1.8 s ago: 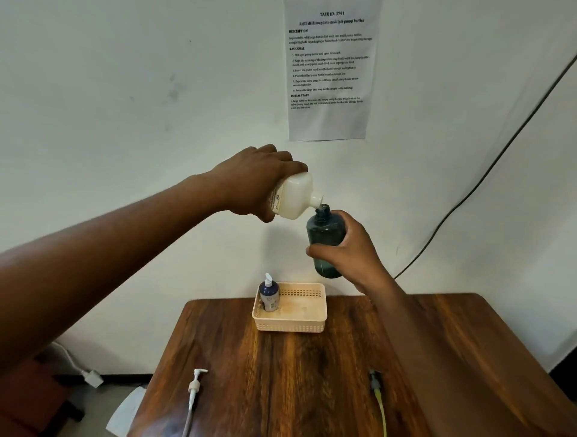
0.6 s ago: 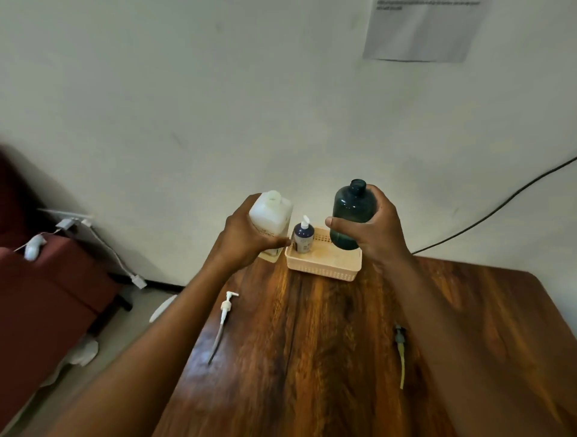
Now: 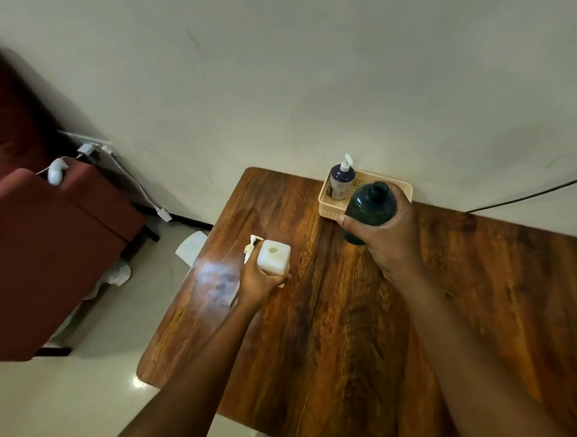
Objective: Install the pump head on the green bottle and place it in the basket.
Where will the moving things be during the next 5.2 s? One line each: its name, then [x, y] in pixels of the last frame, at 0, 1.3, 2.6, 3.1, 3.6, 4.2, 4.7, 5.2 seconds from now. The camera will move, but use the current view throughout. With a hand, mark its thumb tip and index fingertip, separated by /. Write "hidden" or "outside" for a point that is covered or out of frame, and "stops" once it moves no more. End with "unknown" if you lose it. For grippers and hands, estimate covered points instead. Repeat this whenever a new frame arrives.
dark green bottle: [369, 212] outside [483, 232] [423, 121] outside outside outside outside
dark pump head with yellow tube: [450, 309] [450, 309] [383, 220] outside hidden hidden hidden hidden
left hand: [290, 276]/[268, 245] [453, 299]/[442, 274] [388, 222]/[387, 201] outside unknown
right hand: [337, 216]/[369, 182] [549, 292]/outside [445, 235]/[483, 204] [384, 118]/[429, 73] outside outside outside outside

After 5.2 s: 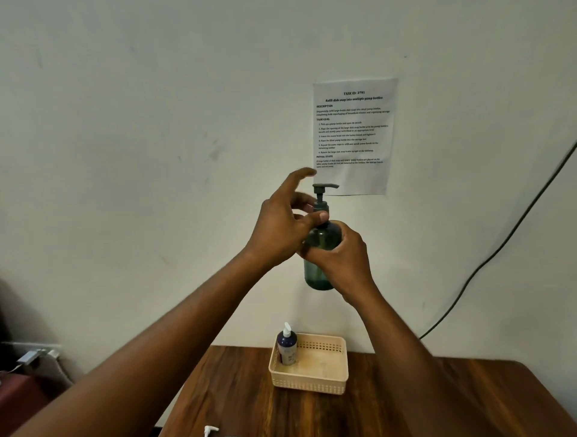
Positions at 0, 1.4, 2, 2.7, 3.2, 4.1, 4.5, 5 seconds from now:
dark green bottle: [321, 255] [328, 250] [329, 250] [327, 248] [328, 253] [326, 266] [313, 282] [306, 315]
dark pump head with yellow tube: [320, 203] [331, 192] [330, 195] [327, 189] [326, 194] [326, 230] [315, 256] [310, 298]
left hand: [326, 212]/[314, 172] [333, 206]/[322, 157] [329, 210]/[336, 194] [335, 201]/[329, 197] [337, 206]/[334, 203] [292, 242]/[278, 208] [281, 271]/[272, 243] [285, 303]/[276, 280]
right hand: [296, 242]/[318, 223] [302, 237]/[323, 216] [305, 237]/[325, 217] [300, 234]/[321, 212] [299, 240]/[319, 215] [303, 264]/[320, 241] [295, 284]/[311, 263] [294, 321]/[308, 302]

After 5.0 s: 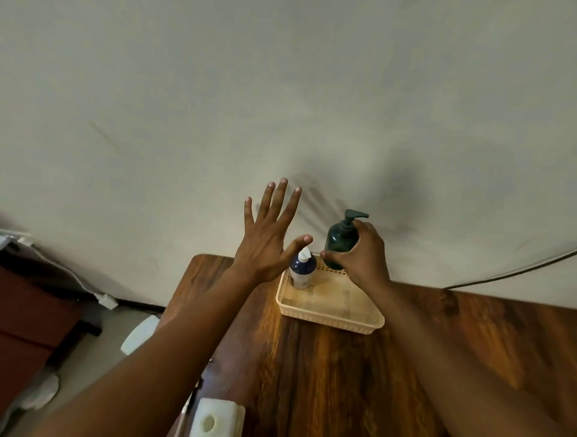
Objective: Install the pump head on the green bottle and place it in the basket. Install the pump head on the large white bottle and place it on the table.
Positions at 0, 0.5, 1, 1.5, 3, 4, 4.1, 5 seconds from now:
large white soap bottle: [217, 421] [217, 421] [217, 421] [217, 421] [219, 424] [284, 397] [297, 393] outside
dark green bottle: [340, 245] [330, 268] [327, 270] [328, 275] stops
dark pump head with yellow tube: [349, 221] [336, 256] stops
white pump head with tube: [188, 404] [188, 404] [188, 404] [188, 404] [188, 404] [202, 355] [209, 337] hidden
left hand: [310, 232]/[297, 189] [302, 256]/[289, 220] [300, 256]/[284, 219] [286, 284]/[262, 239] [173, 391]/[154, 358] [211, 356]/[212, 340] [215, 343]/[217, 329] unknown
right hand: [319, 254]/[344, 224] [314, 281]/[333, 256] [315, 282]/[336, 258] [307, 300]/[340, 259] outside/[223, 392] [267, 414]/[291, 358] [277, 410]/[300, 351] outside

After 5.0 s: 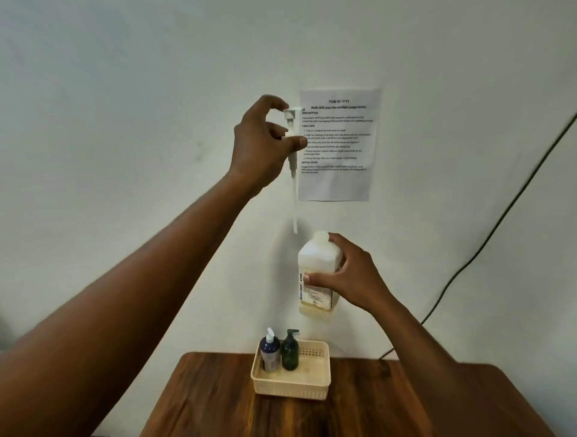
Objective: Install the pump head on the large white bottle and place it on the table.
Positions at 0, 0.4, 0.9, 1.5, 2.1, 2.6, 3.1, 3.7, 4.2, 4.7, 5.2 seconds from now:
large white soap bottle: [319, 277] [316, 280] [318, 269] [325, 267] [329, 264] [331, 266] [328, 261] [329, 259] stops
white pump head with tube: [292, 135] [317, 115] [325, 188] [326, 209] [332, 203] [334, 210] [333, 204] [337, 198] stops
left hand: [303, 143]/[286, 115] [327, 124]/[309, 94] [338, 196]/[323, 165] [335, 220]/[323, 191] [338, 211]/[331, 208] [333, 217]/[335, 212] [330, 209]/[328, 203] [333, 205]/[338, 199] [340, 201]/[334, 202] [347, 205]/[340, 200] [339, 201]/[343, 196]
right hand: [304, 280]/[320, 238] [298, 285]/[313, 239] [297, 264]/[317, 227] [304, 262]/[320, 225] [311, 257]/[326, 222] [311, 258]/[328, 221] [309, 254]/[326, 217] [312, 251]/[336, 218] [313, 249]/[337, 217] stops

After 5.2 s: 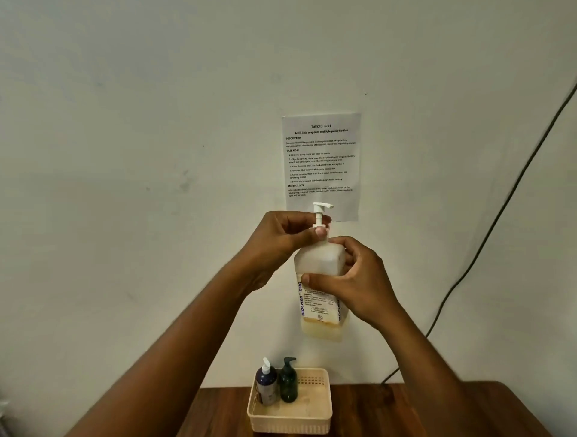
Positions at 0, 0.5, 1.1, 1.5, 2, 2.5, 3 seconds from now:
large white soap bottle: [322, 289] [324, 291] [328, 296] [344, 303] [370, 329] [366, 354] [366, 369]
white pump head with tube: [319, 223] [323, 224] [326, 232] [347, 250] [367, 289] [367, 326] [367, 347]
left hand: [324, 230]/[328, 224] [326, 228]/[334, 227] [337, 239]/[336, 234] [321, 240]/[318, 229] [343, 287]/[332, 275] [341, 321]/[330, 313] [341, 342]/[330, 335]
right hand: [303, 280]/[321, 248] [310, 277]/[320, 246] [317, 284]/[325, 250] [335, 297]/[341, 260] [362, 328]/[364, 296] [363, 359]/[363, 330] [365, 377]/[368, 347]

